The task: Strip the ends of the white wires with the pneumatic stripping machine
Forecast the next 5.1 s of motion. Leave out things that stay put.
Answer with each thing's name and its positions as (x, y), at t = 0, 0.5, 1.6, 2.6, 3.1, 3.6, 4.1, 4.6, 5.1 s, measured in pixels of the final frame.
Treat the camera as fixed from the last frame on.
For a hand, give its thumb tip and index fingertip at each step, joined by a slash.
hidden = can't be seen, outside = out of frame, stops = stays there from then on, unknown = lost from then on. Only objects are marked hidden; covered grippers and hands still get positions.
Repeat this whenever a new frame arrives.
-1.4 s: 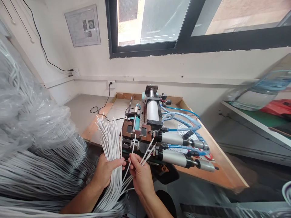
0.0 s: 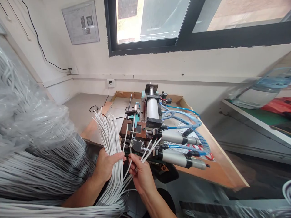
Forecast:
large bundle of white wires: (114, 155) (114, 158) (111, 167) (112, 162) (113, 165) (114, 168) stops
small bunch of white wires: (141, 161) (142, 163) (139, 171) (138, 160) (138, 164) (136, 159) (137, 172) (134, 168) (139, 167)
left hand: (124, 152)/(122, 150) (124, 159)/(123, 157) (122, 170)/(121, 165) (124, 166)/(123, 161) (125, 168)/(124, 162) (127, 176)/(126, 162) (123, 172)/(121, 169) (124, 174)/(123, 167) (123, 171)/(121, 168)
right hand: (132, 153)/(130, 156) (131, 155)/(130, 160) (130, 162)/(127, 162) (131, 149)/(128, 152) (130, 155)/(129, 158) (130, 151)/(127, 157) (128, 161)/(128, 165) (126, 161)/(124, 163) (131, 155)/(131, 159)

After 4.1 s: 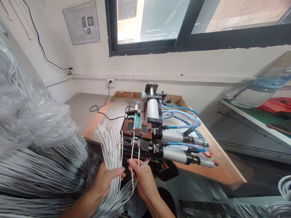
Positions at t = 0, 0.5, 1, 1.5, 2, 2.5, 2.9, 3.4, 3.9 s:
large bundle of white wires: (114, 167) (114, 168) (114, 166) (113, 166) (115, 167) (110, 165) (111, 163) (107, 159) (105, 171)
small bunch of white wires: (139, 170) (136, 165) (140, 164) (140, 167) (141, 165) (141, 161) (140, 157) (139, 167) (123, 195)
left hand: (124, 169)/(123, 167) (125, 171)/(125, 165) (125, 168)/(123, 165) (125, 169)/(123, 165) (126, 173)/(124, 169) (121, 167)/(118, 161) (122, 165)/(119, 160) (118, 159)/(118, 157) (118, 177)/(117, 172)
right hand: (130, 159)/(130, 163) (128, 158)/(125, 160) (133, 153)/(132, 157) (133, 157)/(131, 159) (133, 156)/(132, 161) (132, 152)/(131, 152) (132, 147)/(132, 149) (129, 158)/(127, 162) (115, 196)/(114, 212)

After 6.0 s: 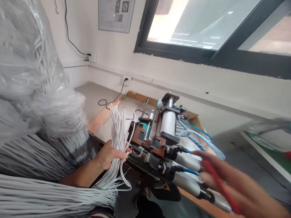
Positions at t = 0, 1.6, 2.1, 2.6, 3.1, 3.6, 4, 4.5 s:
large bundle of white wires: (119, 145) (124, 141) (119, 162) (121, 180) (111, 168) (114, 167) (114, 165) (119, 160)
red-handled scissors: (217, 182) (209, 180) (208, 181) stops
left hand: (128, 156)/(129, 145) (134, 152)/(135, 140) (131, 176)/(130, 162) (133, 193)/(132, 183) (123, 172)/(120, 167) (126, 173)/(123, 168) (127, 170)/(123, 164) (130, 161)/(128, 161)
right hand: (199, 173)/(195, 156) (188, 169)/(188, 166) unknown

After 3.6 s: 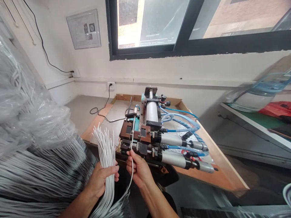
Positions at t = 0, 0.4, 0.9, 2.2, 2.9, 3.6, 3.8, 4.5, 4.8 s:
large bundle of white wires: (108, 165) (107, 162) (111, 157) (116, 157) (111, 158) (113, 153) stops
small bunch of white wires: (132, 164) (131, 164) hidden (135, 157) (136, 166) (137, 167) (139, 162) (137, 164) (140, 169)
left hand: (119, 166)/(116, 164) (118, 163)/(115, 160) (120, 154)/(119, 155) (127, 160)/(126, 157) (121, 156)/(119, 158) (121, 151)/(120, 151) (122, 149)/(120, 147) (126, 152)/(123, 149) (124, 152)/(122, 150)
right hand: (131, 150)/(128, 153) (130, 150)/(127, 152) (121, 171)/(115, 170) (131, 151)/(128, 156) (130, 158)/(128, 160) (129, 159)/(126, 160) (131, 153)/(129, 155) (125, 158)/(123, 159) (129, 159)/(128, 162)

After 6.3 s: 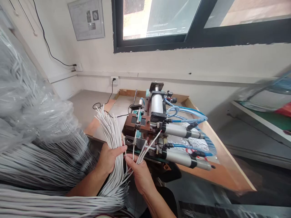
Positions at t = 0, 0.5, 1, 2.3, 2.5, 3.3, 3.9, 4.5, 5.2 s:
large bundle of white wires: (115, 147) (117, 145) (116, 144) (102, 156) (106, 155) (119, 158) (116, 165) (112, 160) (115, 165)
small bunch of white wires: (138, 161) (141, 159) (140, 157) (131, 194) (144, 182) (137, 169) (132, 160) (134, 161) (136, 156)
left hand: (127, 147)/(125, 143) (126, 146)/(124, 142) (125, 144)/(124, 142) (112, 153)/(111, 151) (116, 154)/(115, 151) (124, 157)/(123, 153) (126, 166)/(124, 159) (121, 159)/(118, 155) (124, 167)/(124, 163)
right hand: (128, 157)/(126, 158) (134, 149)/(134, 152) (133, 148)/(131, 150) (123, 188)/(122, 206) (139, 180)/(133, 191) unknown

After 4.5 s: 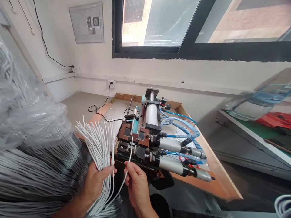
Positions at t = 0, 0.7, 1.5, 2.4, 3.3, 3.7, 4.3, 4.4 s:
large bundle of white wires: (105, 167) (108, 172) (103, 172) (104, 172) (106, 165) (108, 166) (108, 168) (109, 168)
small bunch of white wires: (127, 168) (130, 163) (131, 173) (134, 180) (135, 167) (134, 164) (140, 172) (139, 173)
left hand: (114, 166)/(111, 162) (117, 175)/(117, 171) (115, 172)/(112, 166) (115, 172)/(112, 167) (115, 165)/(113, 160) (118, 166)/(116, 162) stops
right hand: (128, 163)/(123, 163) (124, 160)/(122, 167) (127, 166)/(124, 171) (125, 169)/(122, 174) (128, 158)/(124, 161) (127, 157)/(123, 160) (129, 163)/(124, 169) (129, 163)/(125, 168)

